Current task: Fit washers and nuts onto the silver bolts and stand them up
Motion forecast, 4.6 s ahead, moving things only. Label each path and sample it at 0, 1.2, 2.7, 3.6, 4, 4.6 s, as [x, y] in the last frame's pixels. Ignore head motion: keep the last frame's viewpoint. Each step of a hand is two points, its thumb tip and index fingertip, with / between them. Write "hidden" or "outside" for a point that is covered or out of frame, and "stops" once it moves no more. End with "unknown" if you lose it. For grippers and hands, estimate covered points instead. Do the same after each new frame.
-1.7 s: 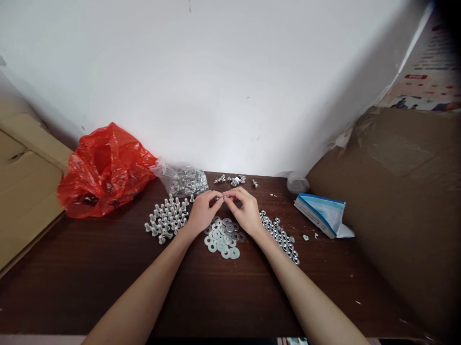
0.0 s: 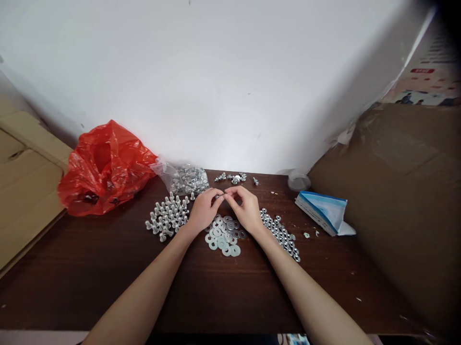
right hand: [226, 194]/[225, 193] [228, 197]/[223, 195] [227, 193]/[230, 204] [226, 195]/[226, 200] stops

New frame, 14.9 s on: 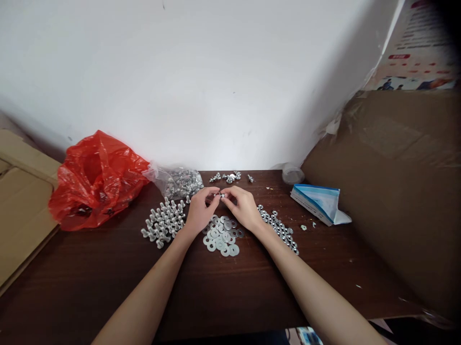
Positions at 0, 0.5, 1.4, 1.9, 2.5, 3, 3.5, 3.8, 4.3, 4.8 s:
left hand: [218, 196]/[221, 191] [219, 197]/[222, 192] [217, 200]/[219, 198] [216, 200]/[218, 198] [218, 199]/[220, 198] [218, 199]/[220, 198] [219, 202]/[222, 200] [220, 202]/[221, 201] stops
right hand: [224, 198]/[220, 195] [225, 197]/[220, 194] [222, 199]/[217, 196] [222, 198]/[217, 195] [221, 197]/[219, 198] [222, 198]/[220, 195] [221, 199]/[222, 200] [221, 201]/[221, 201] [220, 200]/[218, 201] [226, 186]/[225, 205]

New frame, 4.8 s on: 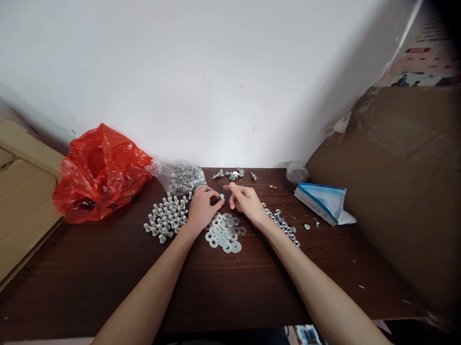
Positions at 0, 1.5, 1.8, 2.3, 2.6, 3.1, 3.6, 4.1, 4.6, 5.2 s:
right hand: [229, 183]/[227, 202] [231, 184]/[226, 195] [227, 187]/[221, 197] [227, 187]/[221, 198] [228, 186]/[223, 194] [229, 185]/[225, 196] [228, 187]/[225, 200] stops

